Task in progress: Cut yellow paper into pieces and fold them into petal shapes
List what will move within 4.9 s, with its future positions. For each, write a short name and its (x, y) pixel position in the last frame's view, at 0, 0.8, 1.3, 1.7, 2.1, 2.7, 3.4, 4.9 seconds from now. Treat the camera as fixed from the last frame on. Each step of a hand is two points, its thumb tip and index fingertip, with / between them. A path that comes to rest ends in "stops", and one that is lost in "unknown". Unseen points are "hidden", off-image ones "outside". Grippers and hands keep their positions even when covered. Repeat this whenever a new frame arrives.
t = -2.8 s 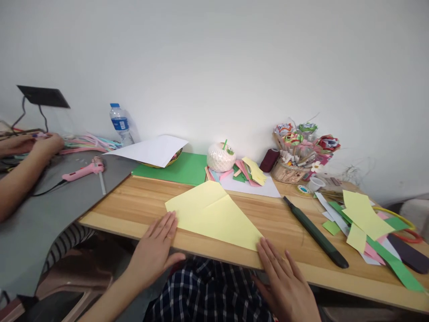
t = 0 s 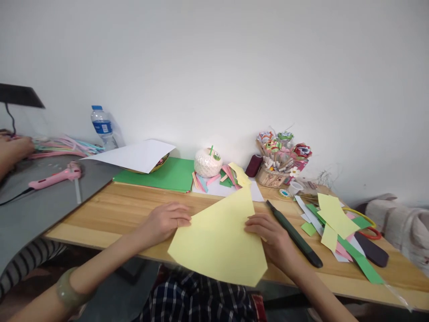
large yellow paper sheet: (221, 240) (219, 217) (218, 216) (220, 217) (220, 217) (223, 214) (223, 214) (228, 220)
left hand: (185, 223)/(191, 227) (186, 216)/(175, 224) (185, 215)/(179, 218) (185, 214)/(178, 217) (185, 214)/(178, 216) (194, 224)/(212, 228) (197, 224)/(216, 233) (204, 209)/(211, 197)
right hand: (255, 232)/(245, 232) (240, 234)/(244, 247) (238, 229)/(248, 240) (237, 230)/(244, 239) (237, 231)/(242, 238) (237, 235)/(220, 223) (238, 248)/(219, 233) (277, 259)/(257, 237)

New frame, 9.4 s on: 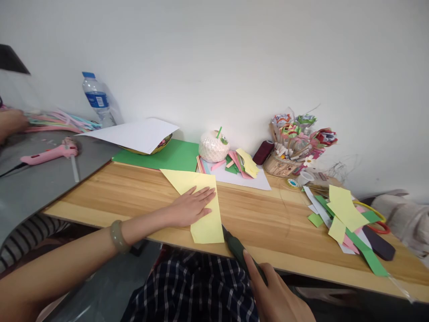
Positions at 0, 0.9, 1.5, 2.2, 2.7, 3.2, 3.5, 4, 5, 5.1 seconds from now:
large yellow paper sheet: hidden (200, 196) (199, 196) (200, 197) (203, 198) (204, 201) (205, 202) (201, 206) (228, 208) (243, 209)
dark green craft knife: hidden (236, 218) (230, 196) (244, 199) (244, 199) (244, 199) (244, 199) (243, 195) (294, 205) (298, 208)
yellow paper offcut with angled corners: hidden hidden hidden hidden (230, 230) (343, 207) (327, 200) stops

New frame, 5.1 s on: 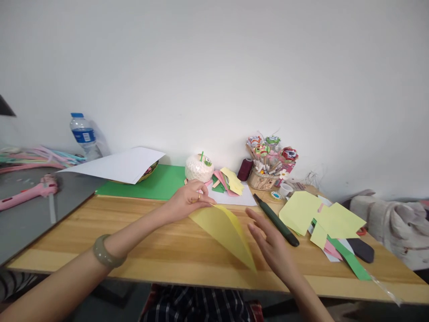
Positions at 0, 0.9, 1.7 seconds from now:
large yellow paper sheet: (225, 230) (217, 256) (214, 263)
left hand: (212, 202)/(216, 205) (208, 243)/(213, 245) (176, 260)/(195, 256)
right hand: (250, 224)/(246, 210) (223, 257)/(217, 238) (268, 300)/(244, 274)

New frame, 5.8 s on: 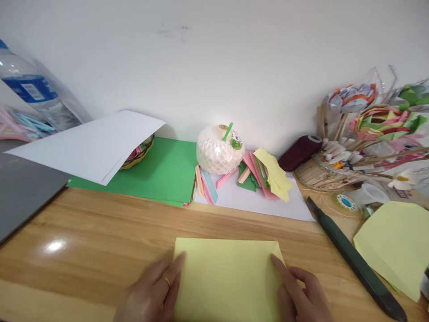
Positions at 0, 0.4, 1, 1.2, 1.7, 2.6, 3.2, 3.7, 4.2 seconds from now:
large yellow paper sheet: (228, 279) (226, 280) (225, 282) (225, 282) (218, 275) (237, 285) (231, 288) (229, 279) outside
left hand: (173, 278)/(184, 256) (172, 278)/(185, 256) (165, 280)/(184, 258) (163, 282)/(180, 258) outside/(279, 265) outside/(191, 257) outside/(202, 268) outside/(240, 318) outside

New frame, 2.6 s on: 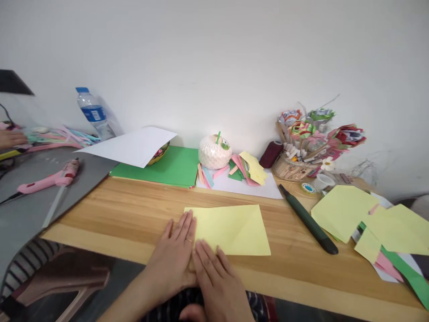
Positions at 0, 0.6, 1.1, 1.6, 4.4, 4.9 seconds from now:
large yellow paper sheet: (226, 230) (222, 233) (221, 230) (228, 264) (212, 210) (213, 210)
dark green craft knife: (308, 220) (308, 220) (308, 220) (308, 220) (255, 289) (255, 270)
left hand: (203, 269)/(196, 219) (216, 291)/(203, 223) outside/(228, 252) (168, 283)/(187, 275) (233, 227)/(234, 203) (233, 226)/(235, 203)
right hand: (185, 294)/(193, 251) (265, 283)/(264, 254) (269, 281)/(265, 254) (284, 259)/(285, 235) outside/(261, 290) (267, 297)/(258, 266)

